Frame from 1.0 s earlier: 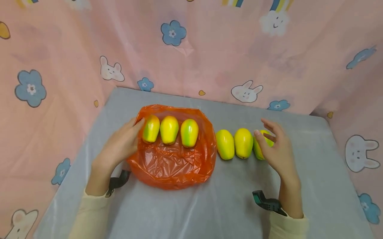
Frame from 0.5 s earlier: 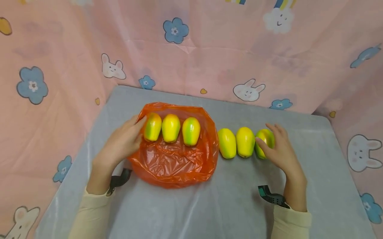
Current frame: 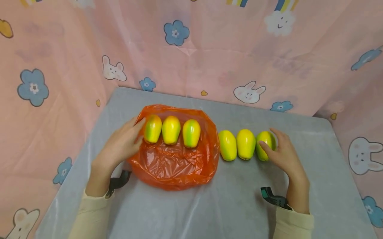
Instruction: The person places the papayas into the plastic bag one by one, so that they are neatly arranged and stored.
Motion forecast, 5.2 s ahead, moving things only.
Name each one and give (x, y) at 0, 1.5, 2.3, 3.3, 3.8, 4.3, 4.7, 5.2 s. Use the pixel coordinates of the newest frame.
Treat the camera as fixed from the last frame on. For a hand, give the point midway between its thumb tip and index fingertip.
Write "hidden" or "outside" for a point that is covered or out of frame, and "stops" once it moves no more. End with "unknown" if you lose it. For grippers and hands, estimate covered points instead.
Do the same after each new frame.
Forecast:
yellow-green papaya: (266, 146) (266, 146) (266, 145) (267, 140) (258, 139) (248, 137) (237, 138) (227, 139)
right hand: (269, 135) (271, 137) (273, 135) (275, 133) (267, 131) (257, 130) (245, 132) (235, 133)

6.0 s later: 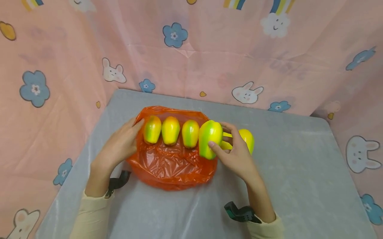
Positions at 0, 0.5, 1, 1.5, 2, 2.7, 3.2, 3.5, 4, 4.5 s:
yellow-green papaya: (211, 139) (193, 143) (177, 151) (167, 155) (161, 156) (152, 158) stops
right hand: (218, 134) (201, 136) (185, 144) (174, 147) (168, 149) (159, 151) stops

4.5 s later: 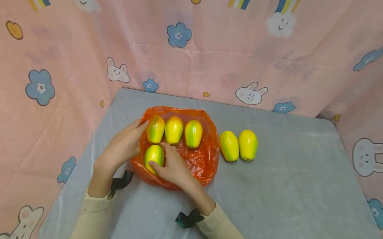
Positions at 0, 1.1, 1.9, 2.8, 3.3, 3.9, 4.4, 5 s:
right hand: (161, 153) (185, 145) (225, 136) (249, 132) (253, 134) (254, 136) stops

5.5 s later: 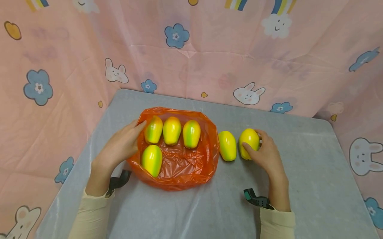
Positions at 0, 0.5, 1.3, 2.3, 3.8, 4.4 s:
yellow papaya: (249, 144) (250, 141) (248, 139) (238, 138) (191, 146) (179, 152)
right hand: (254, 137) (255, 135) (255, 132) (244, 131) (198, 140) (187, 146)

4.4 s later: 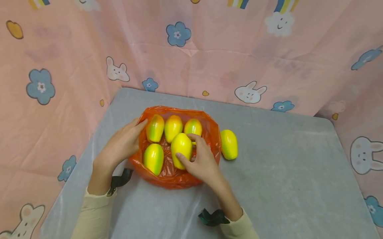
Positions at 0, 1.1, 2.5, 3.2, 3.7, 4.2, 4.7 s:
yellow papaya: (181, 151) (172, 159) stops
right hand: (188, 145) (176, 152) (177, 153) (184, 149) (189, 144) (202, 137) (215, 134)

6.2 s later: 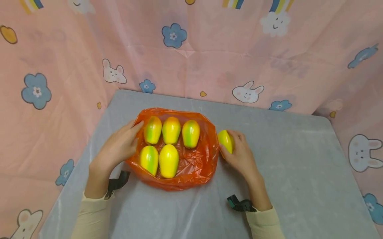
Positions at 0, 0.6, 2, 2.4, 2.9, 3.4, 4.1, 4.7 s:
yellow-green papaya: (226, 144) (227, 144) (231, 139) (224, 138) (207, 143) (195, 151) (190, 157) (188, 159)
right hand: (229, 138) (231, 138) (237, 133) (231, 134) (212, 139) (201, 145) (196, 151) (194, 154)

